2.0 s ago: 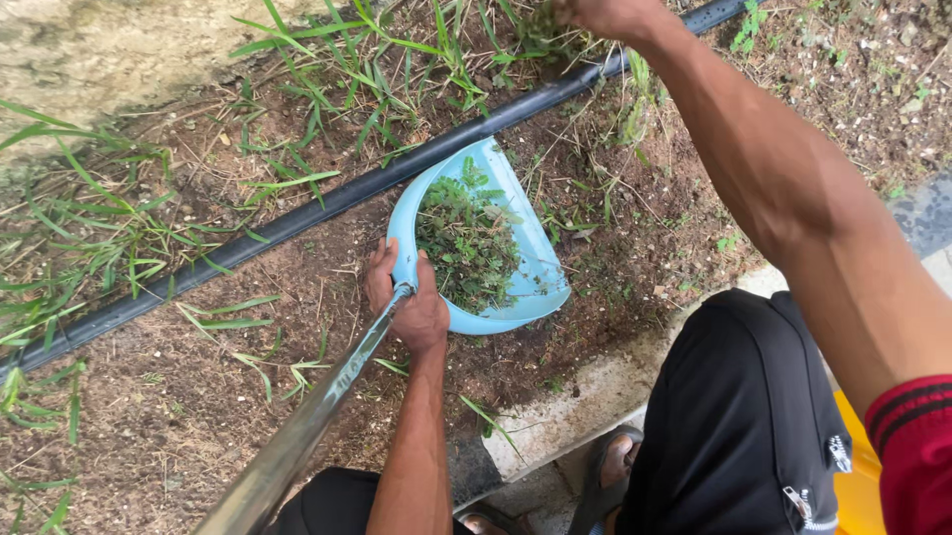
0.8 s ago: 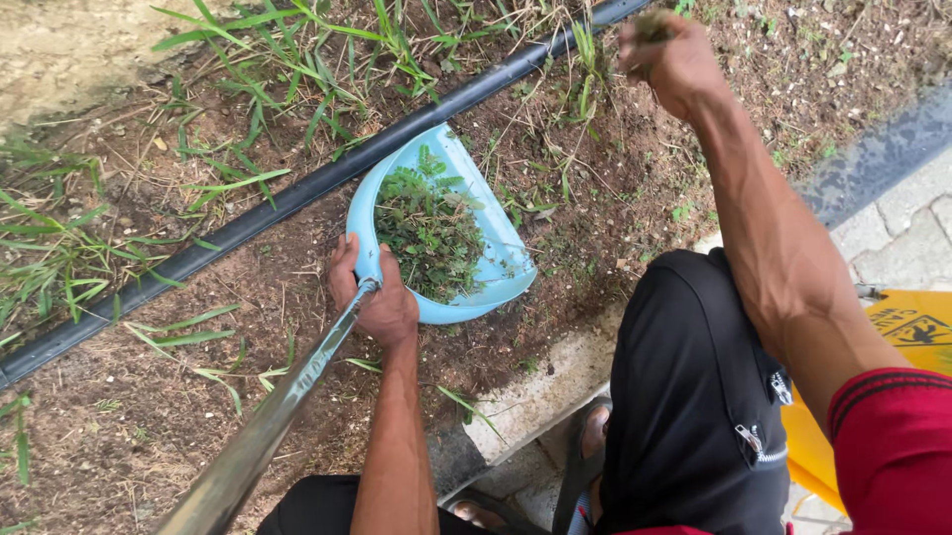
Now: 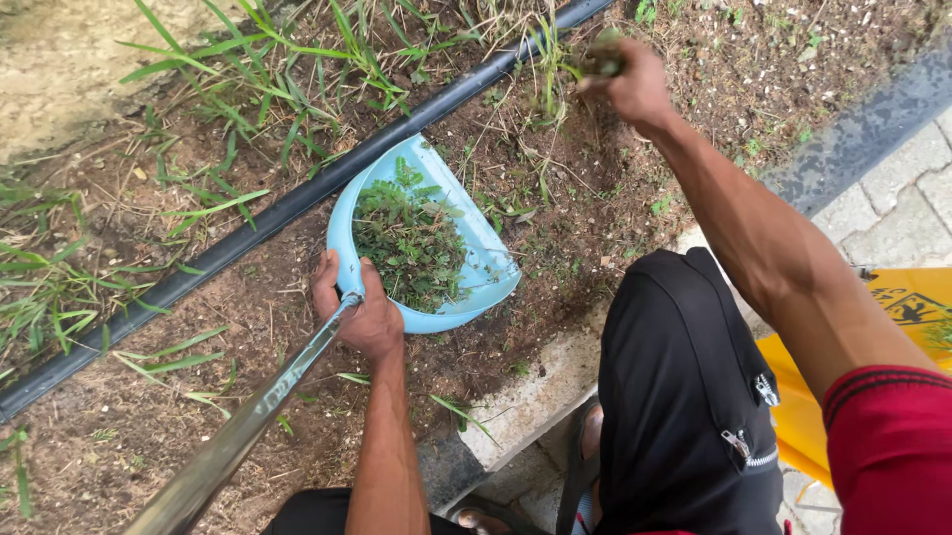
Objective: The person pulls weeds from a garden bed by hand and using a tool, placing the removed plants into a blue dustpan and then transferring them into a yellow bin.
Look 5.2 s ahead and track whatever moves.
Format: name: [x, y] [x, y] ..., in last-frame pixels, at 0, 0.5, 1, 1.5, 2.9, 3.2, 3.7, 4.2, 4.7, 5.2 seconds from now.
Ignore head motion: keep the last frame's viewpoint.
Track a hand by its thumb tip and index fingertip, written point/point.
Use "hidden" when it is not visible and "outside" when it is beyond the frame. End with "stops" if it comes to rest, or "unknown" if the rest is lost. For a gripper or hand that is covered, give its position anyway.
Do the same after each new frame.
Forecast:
blue long-handled dustpan: [418, 241] [422, 238] [421, 241] [417, 242] [426, 239] [418, 238] [415, 231] [430, 237] [438, 250] [458, 304]
yellow wheeled bin: [863, 349] [863, 349] [863, 349] [863, 349] [863, 349] [863, 349] [863, 349] outside outside outside
handful of grassy weeds: [601, 59] [644, 74] [577, 87] [561, 91] [654, 113] [441, 244] hidden hidden hidden hidden
left hand: [368, 264]/[341, 258] [367, 265]/[340, 258] [366, 266]/[339, 258] [366, 263]/[338, 254] [374, 260]/[345, 249] [369, 259]/[340, 252] [361, 251]/[329, 232] [377, 246]/[348, 222] [385, 260]/[357, 239] [411, 325]/[383, 308]
right hand: [588, 80]/[586, 68] [640, 65]/[641, 48] [572, 102]/[570, 105] [560, 100]/[547, 87] [618, 111]/[618, 111] [459, 257]/[438, 208] [848, 369]/[874, 352] [933, 436]/[951, 434] outside outside

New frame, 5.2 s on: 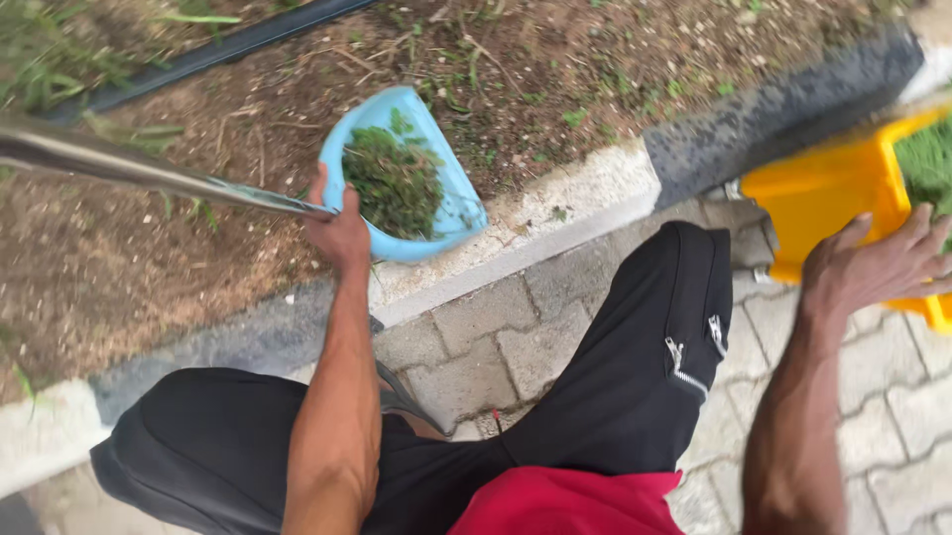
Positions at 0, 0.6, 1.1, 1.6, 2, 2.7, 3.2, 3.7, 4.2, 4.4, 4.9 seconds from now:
blue long-handled dustpan: [399, 178] [405, 205] [402, 212] [407, 199] [404, 191] [484, 156] [495, 150] stops
yellow wheeled bin: [863, 201] [889, 123] stops
handful of small green weeds: hidden hidden hidden [568, 96] [513, 129] [683, 47] [732, 22] [643, 44] [645, 15] [611, 45] [625, 87]
left hand: [349, 187]/[324, 166] [367, 228]/[344, 220] [363, 233]/[338, 224] [363, 224]/[341, 218] [363, 217]/[340, 208] [439, 172]/[420, 157] [449, 162]/[430, 146] stops
right hand: [860, 210]/[918, 198] [461, 125]/[456, 120] [496, 89]/[487, 89] [557, 106]/[561, 93] [513, 134]/[502, 126] [663, 55]/[667, 44] [705, 34]/[705, 26] [635, 52]/[633, 49] [621, 24]/[617, 18] [593, 58]/[595, 51] [607, 89]/[609, 83]

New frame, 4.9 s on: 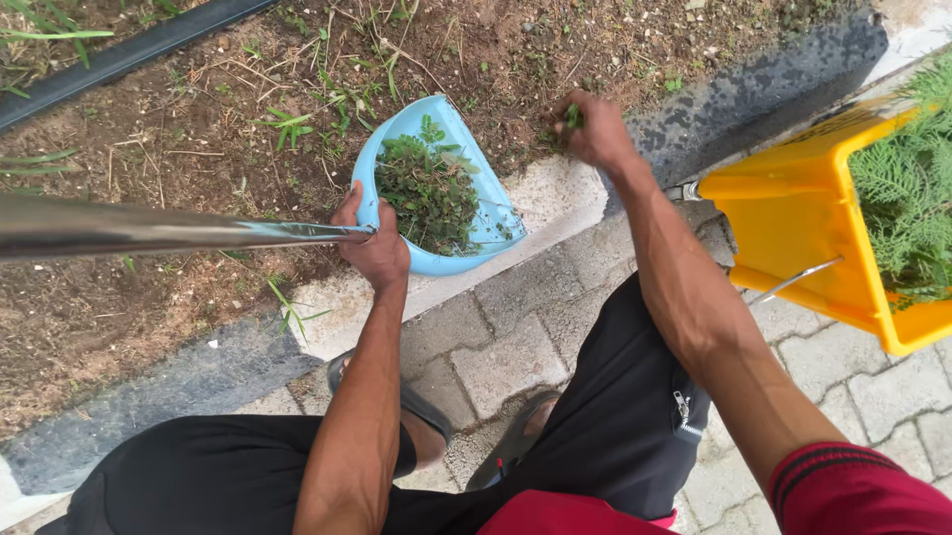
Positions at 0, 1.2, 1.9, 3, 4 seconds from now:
yellow wheeled bin: [843, 223] [843, 223] [843, 223] [843, 223] outside
left hand: [384, 204]/[360, 186] [380, 215]/[356, 197] [375, 213]/[352, 197] [380, 209]/[356, 191] [363, 197]/[342, 182]
right hand: [552, 120]/[554, 112] [518, 129]/[511, 129] [594, 73]/[608, 50] [469, 90]/[465, 94] [855, 232]/[873, 226]

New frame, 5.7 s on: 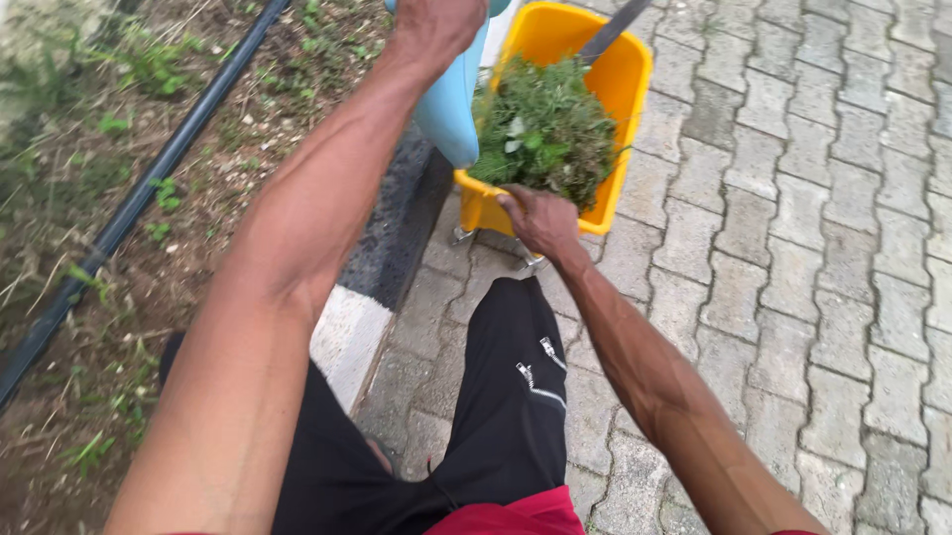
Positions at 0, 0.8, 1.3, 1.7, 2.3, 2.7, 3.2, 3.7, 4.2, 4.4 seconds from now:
blue long-handled dustpan: hidden [239, 264] [230, 258] [243, 257] [252, 247] [252, 299] [244, 339] [225, 340] stops
yellow wheeled bin: [553, 126] [592, 131] [568, 109] [560, 110] [576, 191] stops
small leafy green weed: [165, 193] [165, 193] [165, 193] [165, 193] [165, 193] [165, 193] [165, 193] [165, 193] [165, 193] [155, 233]
right hand: [499, 200]/[506, 189] [528, 178]/[540, 170] [507, 134]/[522, 134] [508, 141]/[526, 150] [330, 71]/[343, 69] [272, 191]/[278, 183] [302, 233]/[310, 222] [194, 252]/[189, 247] [198, 210]/[189, 211] [179, 242]/[175, 219]

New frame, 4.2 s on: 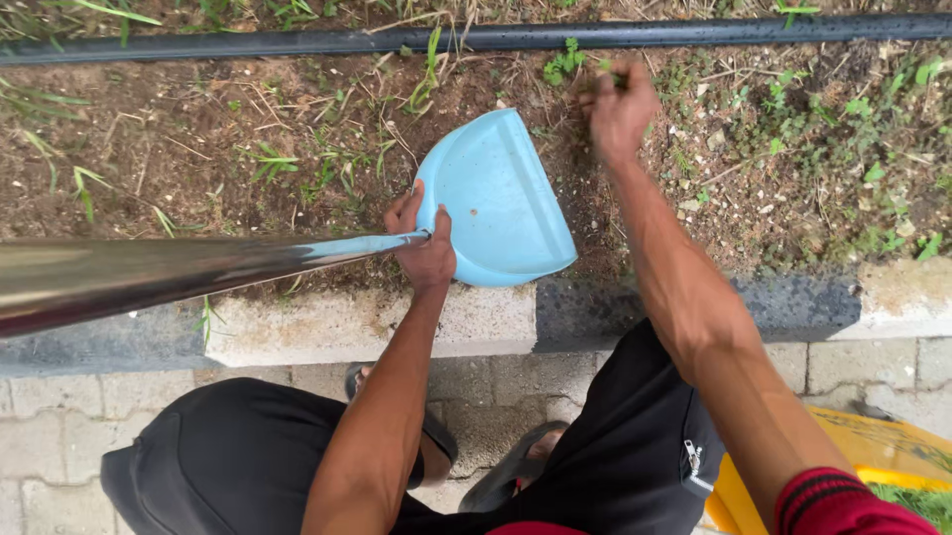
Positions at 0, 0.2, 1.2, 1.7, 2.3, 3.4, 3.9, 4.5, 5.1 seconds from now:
small leafy green weed: [562, 62] [562, 63] [475, 218] [475, 218] [475, 218] [475, 218] [475, 218] hidden hidden
right hand: [607, 80]/[601, 72] [553, 76]/[576, 55] [595, 32]/[588, 36] outside outside outside [552, 102]/[553, 98] [563, 50]/[550, 50] [500, 16]/[501, 13]

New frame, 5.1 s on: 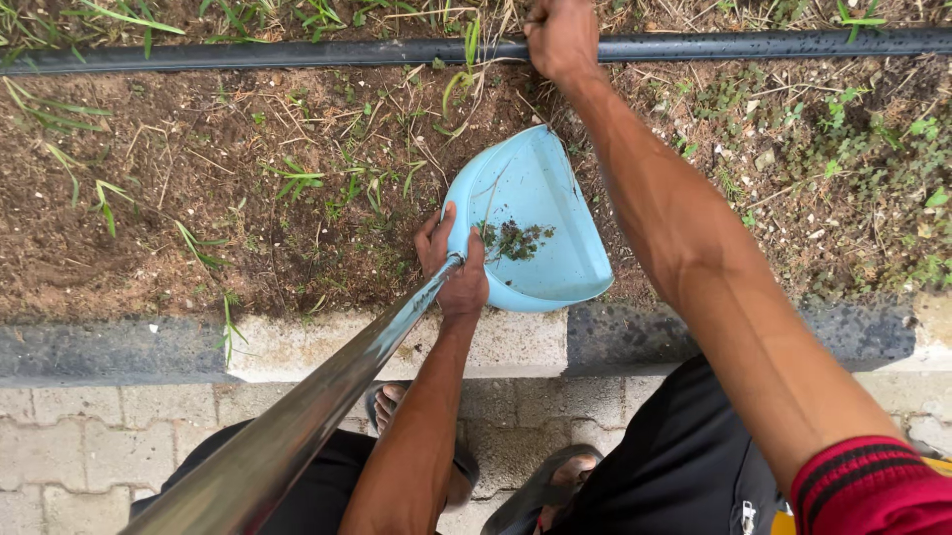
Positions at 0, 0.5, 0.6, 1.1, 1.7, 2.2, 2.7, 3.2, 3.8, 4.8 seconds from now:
right hand: [535, 26]/[536, 23] [514, 243]/[508, 244] [504, 245]/[505, 241] [503, 1]/outside outside [561, 146]/[555, 140] outside outside outside outside

